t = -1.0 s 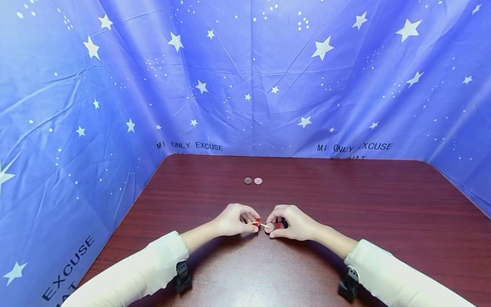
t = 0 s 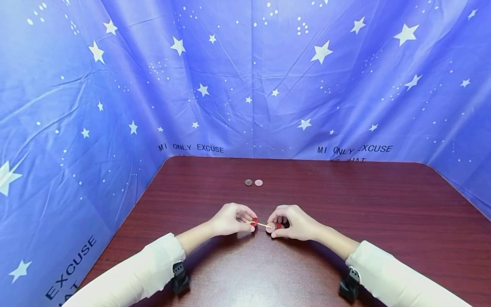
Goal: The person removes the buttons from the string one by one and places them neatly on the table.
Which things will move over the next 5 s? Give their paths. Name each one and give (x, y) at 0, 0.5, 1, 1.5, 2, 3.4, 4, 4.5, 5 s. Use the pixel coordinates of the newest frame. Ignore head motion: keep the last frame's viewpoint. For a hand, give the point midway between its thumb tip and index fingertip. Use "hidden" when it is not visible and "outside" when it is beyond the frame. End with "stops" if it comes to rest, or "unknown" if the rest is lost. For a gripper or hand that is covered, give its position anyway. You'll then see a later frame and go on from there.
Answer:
red button: (255, 222) (254, 222) (253, 220) (251, 220) (250, 218) (245, 214) (239, 214) (235, 213) (230, 211)
left hand: (259, 226) (258, 226) (259, 221) (257, 222) (255, 221) (250, 216) (244, 215) (240, 215) (235, 212)

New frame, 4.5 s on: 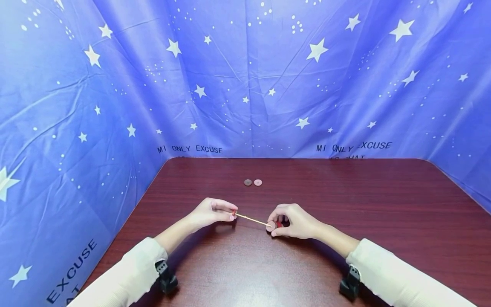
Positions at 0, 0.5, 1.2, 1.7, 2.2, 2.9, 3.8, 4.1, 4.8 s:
red button: (234, 213) (229, 212) (224, 208) (224, 210) (235, 203) (238, 191) (239, 183) stops
left hand: (239, 215) (234, 213) (228, 210) (228, 211) (237, 202) (240, 188) (240, 180) stops

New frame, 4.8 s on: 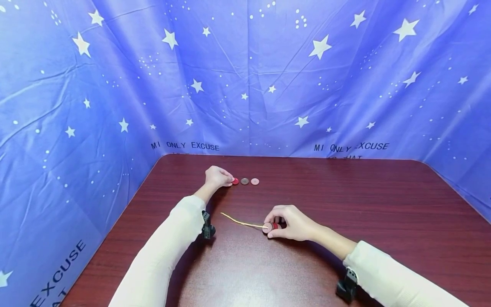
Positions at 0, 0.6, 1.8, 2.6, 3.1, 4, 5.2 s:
pink button: (267, 228) (267, 228) (267, 228) (268, 227) (267, 227) (267, 226) (260, 220)
left hand: (237, 180) (236, 180) (230, 192) (257, 217) (265, 227) (272, 230) (265, 223)

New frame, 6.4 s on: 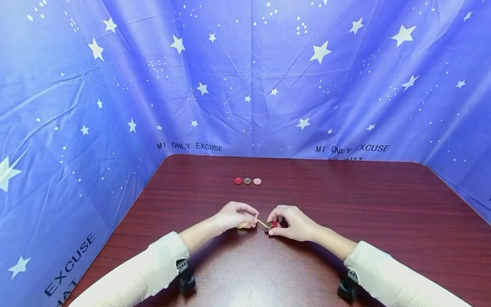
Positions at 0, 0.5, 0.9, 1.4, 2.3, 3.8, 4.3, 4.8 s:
pink button: (255, 218) (255, 219) (253, 218) (250, 216) (242, 212) (230, 207) (227, 205) (223, 204)
left hand: (261, 220) (261, 221) (259, 220) (256, 216) (247, 212) (234, 207) (231, 205) (228, 205)

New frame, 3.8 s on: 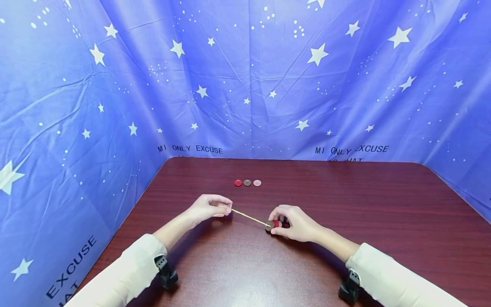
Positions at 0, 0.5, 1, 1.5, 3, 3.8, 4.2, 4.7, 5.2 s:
pink button: (229, 208) (227, 206) (223, 205) (222, 208) (223, 182) (228, 183) stops
left hand: (234, 209) (230, 206) (228, 206) (227, 208) (226, 181) (230, 182) (230, 182) (229, 180) (230, 185)

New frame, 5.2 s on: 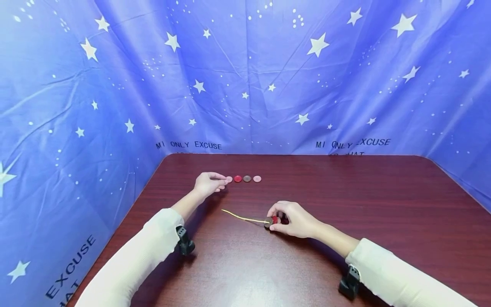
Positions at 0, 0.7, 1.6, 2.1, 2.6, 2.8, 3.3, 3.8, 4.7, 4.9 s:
brown button: (269, 222) (269, 222) (269, 220) (268, 219) (265, 219) (264, 219) (260, 218) (259, 218) (255, 216) (255, 216)
left hand: (230, 181) (246, 200) (269, 221) (273, 223) (273, 222) (269, 221) (266, 220) (264, 220) (260, 218) (260, 217)

